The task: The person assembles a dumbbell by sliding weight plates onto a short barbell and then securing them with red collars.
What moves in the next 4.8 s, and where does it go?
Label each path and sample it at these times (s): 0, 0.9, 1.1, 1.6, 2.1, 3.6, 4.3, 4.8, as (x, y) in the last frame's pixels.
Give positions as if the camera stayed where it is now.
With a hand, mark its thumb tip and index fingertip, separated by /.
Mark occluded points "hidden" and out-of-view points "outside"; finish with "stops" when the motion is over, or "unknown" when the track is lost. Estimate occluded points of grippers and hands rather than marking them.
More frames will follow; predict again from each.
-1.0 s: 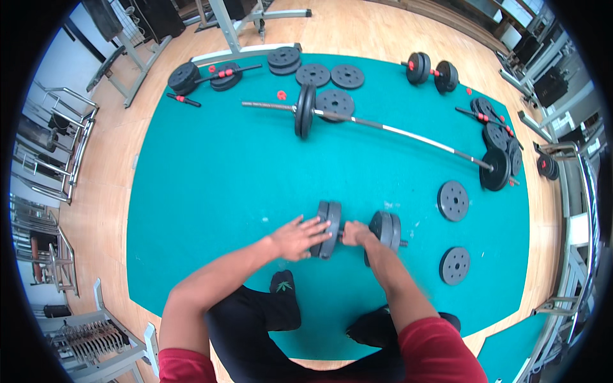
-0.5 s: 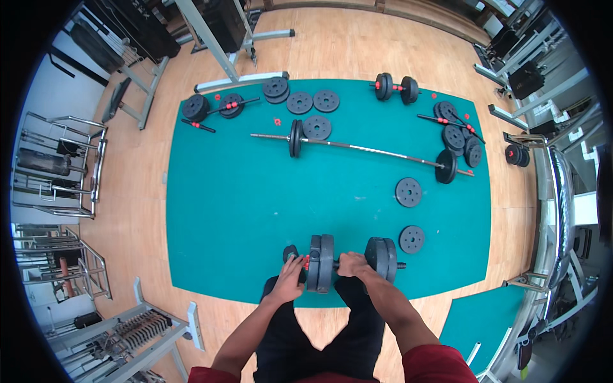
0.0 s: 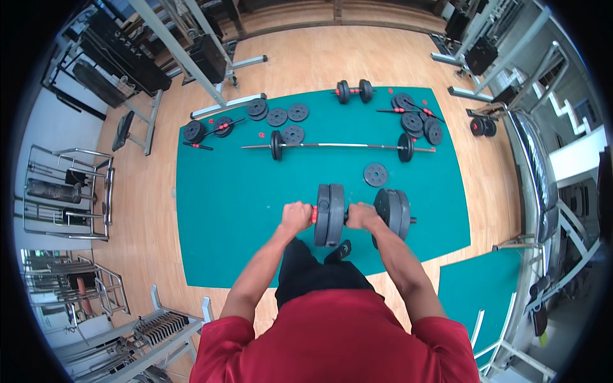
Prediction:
loaded dumbbell with red collars: (361, 216) (396, 149) (382, 121) (352, 77) (327, 52) (314, 100) stops
grey weight plate: (298, 112) (298, 112) (298, 112) (298, 112) (298, 112) (296, 122) (295, 119) (299, 129)
left hand: (307, 216)/(305, 214) (313, 158)/(312, 156) (299, 145)/(297, 148) (280, 97)/(282, 100) (291, 63)/(295, 65) (299, 124)/(304, 130) (295, 122)/(294, 129) (299, 133)/(302, 143)
right hand: (351, 223)/(352, 217) (383, 149)/(389, 151) (370, 125)/(376, 126) (344, 81)/(347, 81) (320, 55)/(323, 58) (310, 103)/(312, 103) stops

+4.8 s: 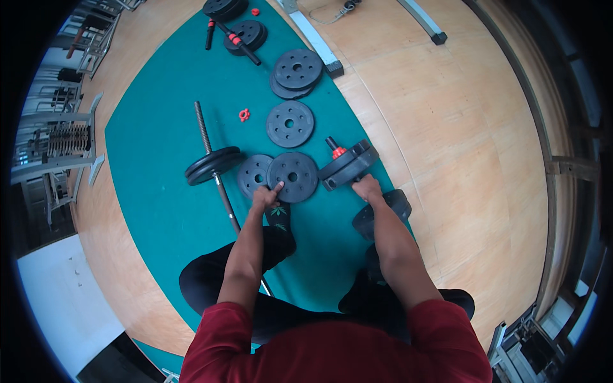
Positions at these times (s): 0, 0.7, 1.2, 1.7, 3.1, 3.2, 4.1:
grey weight plate: (293, 177) (298, 178) (267, 177) (269, 179) (291, 123) (295, 121) (329, 117)
left hand: (282, 182)/(273, 191) (287, 177)/(273, 176) (263, 183)/(240, 186) (261, 182)/(252, 188) (278, 120)/(273, 120) (283, 118)/(277, 119) (283, 83)/(277, 96)
right hand: (355, 183)/(362, 187) (323, 207)/(330, 197) (287, 186)/(298, 169) (277, 174)/(293, 160) (297, 112)/(318, 110) (302, 109)/(321, 108) (314, 71)/(337, 60)

